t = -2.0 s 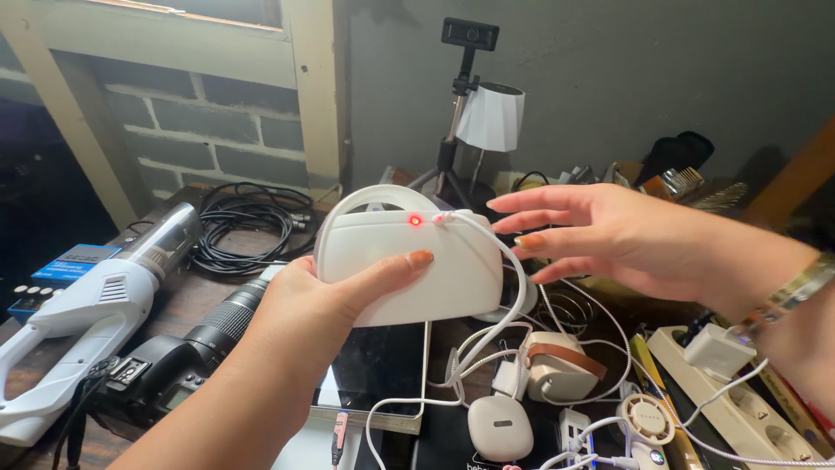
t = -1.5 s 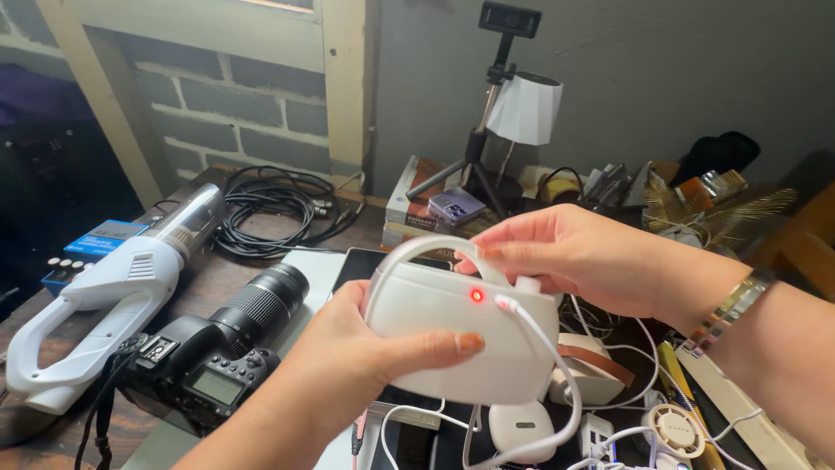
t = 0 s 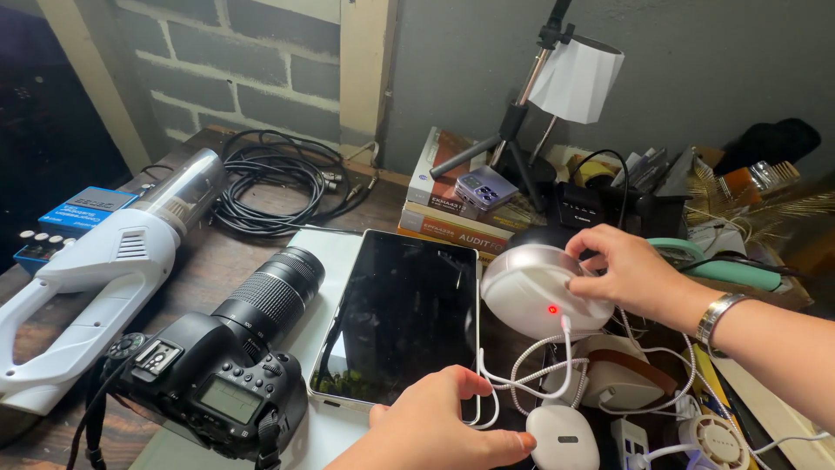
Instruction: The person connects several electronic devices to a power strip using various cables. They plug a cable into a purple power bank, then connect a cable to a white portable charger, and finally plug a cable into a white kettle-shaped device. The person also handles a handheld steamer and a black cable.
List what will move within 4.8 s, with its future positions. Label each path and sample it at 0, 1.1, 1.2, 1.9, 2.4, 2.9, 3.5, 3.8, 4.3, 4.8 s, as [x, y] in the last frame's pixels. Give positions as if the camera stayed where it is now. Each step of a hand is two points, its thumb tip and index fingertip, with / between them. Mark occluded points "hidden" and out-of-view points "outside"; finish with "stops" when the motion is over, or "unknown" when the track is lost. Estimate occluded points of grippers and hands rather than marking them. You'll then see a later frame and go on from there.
white kettle-shaped device with handle: [544, 292] [509, 336] [509, 336] [527, 348] stops
pale pink spiral-wrapped charging cable: hidden [523, 371] [523, 371] [523, 371] [537, 365] [558, 271] [572, 245] [623, 172] [672, 90] [702, 111]
small white wall charger: [564, 385] [564, 385] [564, 385] [564, 385] [564, 385] [564, 385] [564, 385] [564, 385] [595, 341] hidden
left hand: [521, 445]/[477, 399] [496, 456]/[458, 427] [502, 455]/[461, 425] [526, 448]/[486, 423] [555, 461]/[513, 433] [550, 387]/[469, 280] [590, 286]/[562, 294] [642, 239]/[629, 237] [613, 266]/[575, 235] [633, 205]/[638, 241]
right hand: [567, 288]/[568, 263] [551, 338]/[520, 325] [549, 336]/[517, 325] [568, 299]/[554, 276] [563, 380]/[562, 374] [562, 274]/[559, 285] [570, 360]/[543, 333] [582, 279]/[565, 284] [720, 103]/[673, 115] [735, 130]/[676, 110]

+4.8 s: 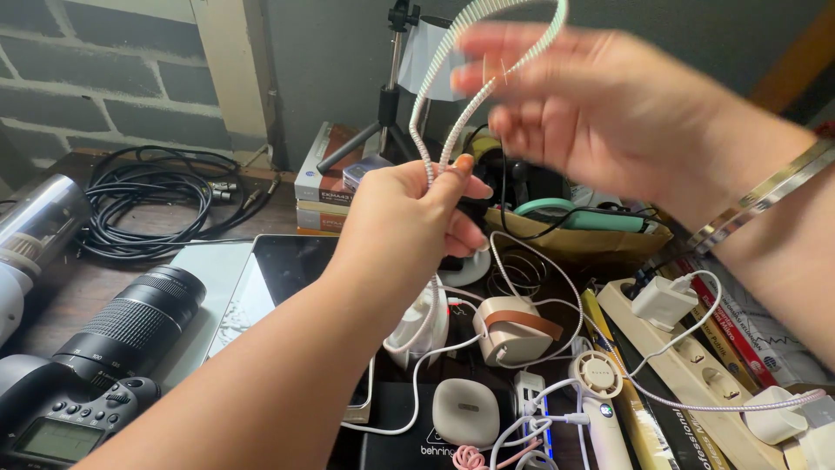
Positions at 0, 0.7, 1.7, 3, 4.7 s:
pale pink spiral-wrapped charging cable: [470, 59] [582, 106] [607, 303] [602, 280] [607, 391]
small white wall charger: hidden hidden [758, 370] [723, 380] hidden
left hand: [468, 162]/[484, 196] [543, 162]/[564, 213] [516, 342]/[509, 343] [512, 307]/[501, 295] outside
right hand: [520, 76]/[479, 64] [466, 353]/[445, 287] [755, 346]/[759, 337] [724, 381]/[744, 369] [573, 285]/[583, 298]

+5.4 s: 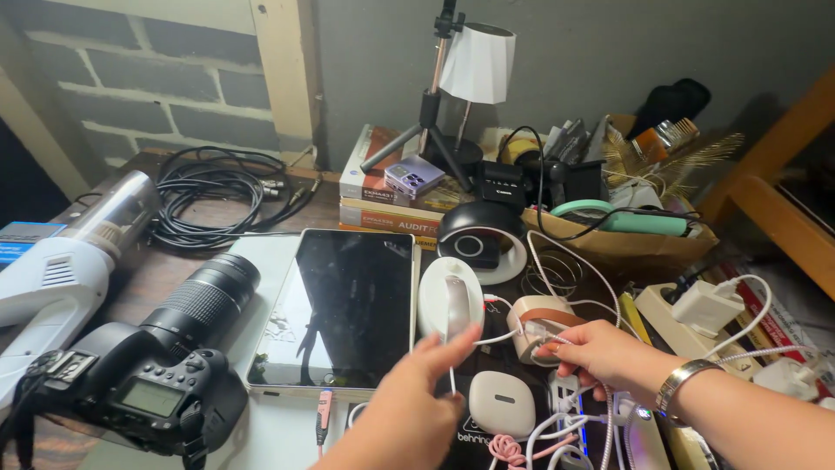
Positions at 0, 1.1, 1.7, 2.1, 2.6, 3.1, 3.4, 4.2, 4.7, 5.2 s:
white rounded earbud case: [501, 403] [520, 373] [485, 299] [466, 333] [417, 299] [394, 292] [387, 289] [407, 282] [416, 289] [411, 297]
pale pink spiral-wrapped charging cable: [608, 405] [587, 434] [539, 388] [537, 390] [571, 459] [563, 432] [543, 411] [556, 396] [572, 388] [569, 394]
left hand: [466, 403]/[474, 330] [473, 409]/[391, 302] [452, 259]/[476, 307] [469, 291]/[474, 321] [397, 279]/[408, 293] [370, 271]/[395, 278] [356, 272]/[392, 282] [379, 252]/[413, 272] [402, 262]/[426, 286] [406, 270]/[427, 289]
right hand: [551, 350]/[540, 357] [525, 375]/[537, 363] [510, 276]/[493, 295] [484, 321]/[518, 310] [503, 305]/[491, 361] [495, 289]/[490, 317] [497, 272]/[488, 308] [492, 248]/[481, 288] [490, 253]/[494, 298] [484, 270]/[494, 315]

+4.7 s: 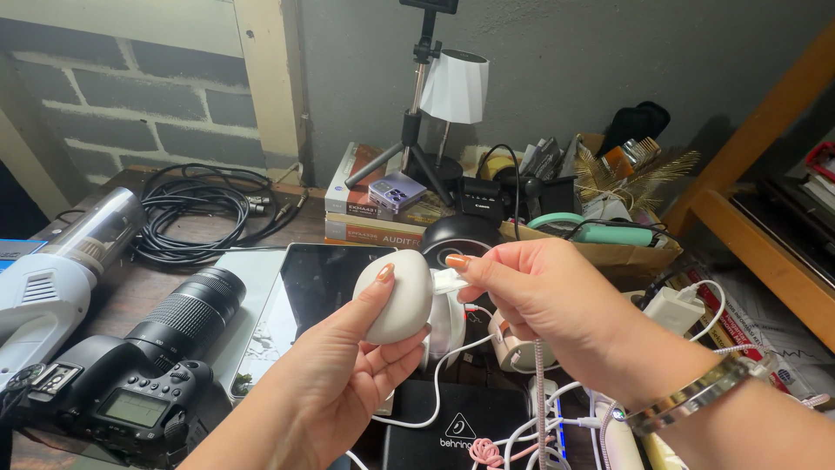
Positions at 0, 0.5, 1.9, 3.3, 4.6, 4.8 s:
white rounded earbud case: [393, 296] [388, 304] [401, 257] [366, 275] [376, 278] [363, 301]
pale pink spiral-wrapped charging cable: [539, 385] [537, 392] [489, 367] [458, 368] [445, 381] [446, 388]
left hand: [380, 271]/[404, 294] [384, 279]/[404, 297] [354, 201]/[399, 229] [350, 279]/[377, 284] [364, 270]/[396, 275] [329, 278]/[358, 288]
right hand: [461, 261]/[466, 303] [457, 277]/[467, 320] [440, 281]/[433, 306] [430, 286]/[382, 316] [395, 288]/[380, 336] [391, 317]/[399, 354]

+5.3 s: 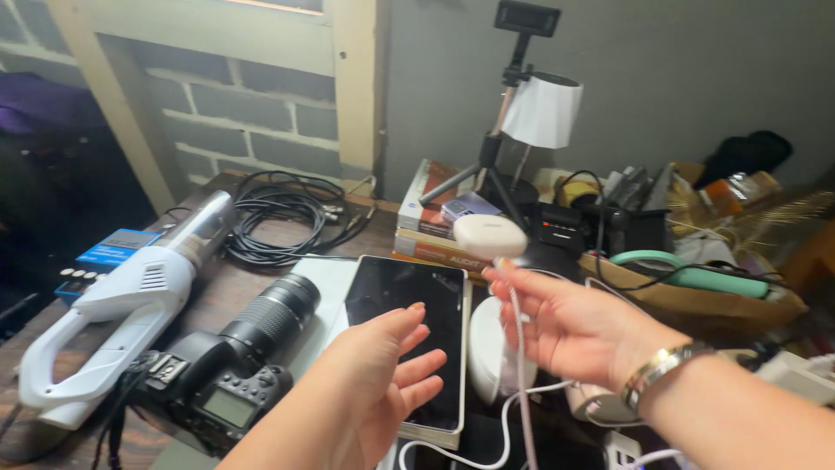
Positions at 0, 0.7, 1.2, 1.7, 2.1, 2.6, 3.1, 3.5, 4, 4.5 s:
white rounded earbud case: [489, 236] [478, 198] [483, 209] [486, 213] [493, 210] [485, 197] [486, 205] [469, 196] stops
pale pink spiral-wrapped charging cable: [521, 359] [485, 305] [494, 307] [499, 313] [521, 307] [525, 299] [507, 304] [489, 298] stops
left hand: [414, 305]/[413, 322] [356, 279]/[367, 295] [342, 271]/[353, 291] [348, 271]/[357, 293] [347, 271]/[358, 290] [344, 271]/[352, 293] [348, 280]/[358, 297] [333, 278]/[341, 295] [127, 314]/[132, 305] [105, 393]/[67, 401]
right hand: [508, 268]/[491, 279] [483, 219]/[477, 223] [485, 229]/[481, 243] [489, 234]/[485, 236] [499, 229]/[499, 239] [506, 216]/[502, 220] [504, 226]/[502, 228] [442, 244]/[478, 206] [281, 331]/[304, 247] [206, 353]/[229, 265]

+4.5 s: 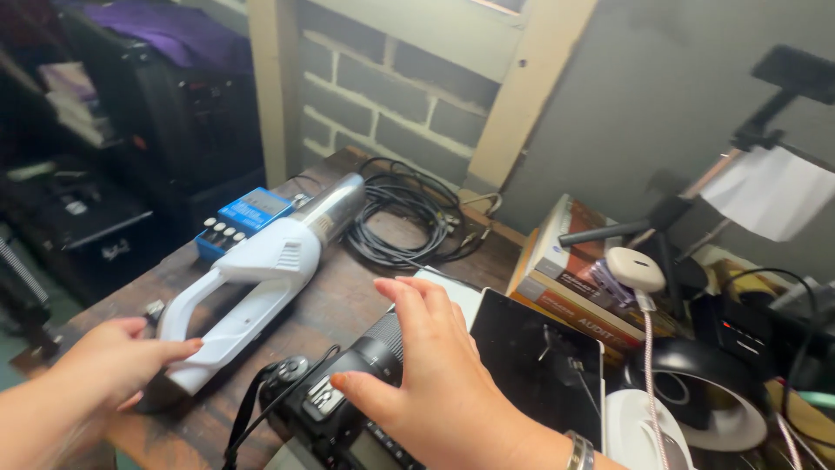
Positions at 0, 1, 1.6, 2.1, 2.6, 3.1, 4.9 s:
white handheld vacuum cleaner: [261, 270] [284, 261] [423, 165] [607, 367] [572, 374] [580, 361] [574, 443]
left hand: [195, 347]/[161, 340] [274, 274]/[251, 295] [410, 194]/[395, 209] [569, 383]/[557, 387] [529, 383]/[514, 380] [534, 382]/[519, 387] outside
right hand: [343, 384]/[381, 286] [422, 370]/[452, 303] outside/[682, 436] outside outside outside outside

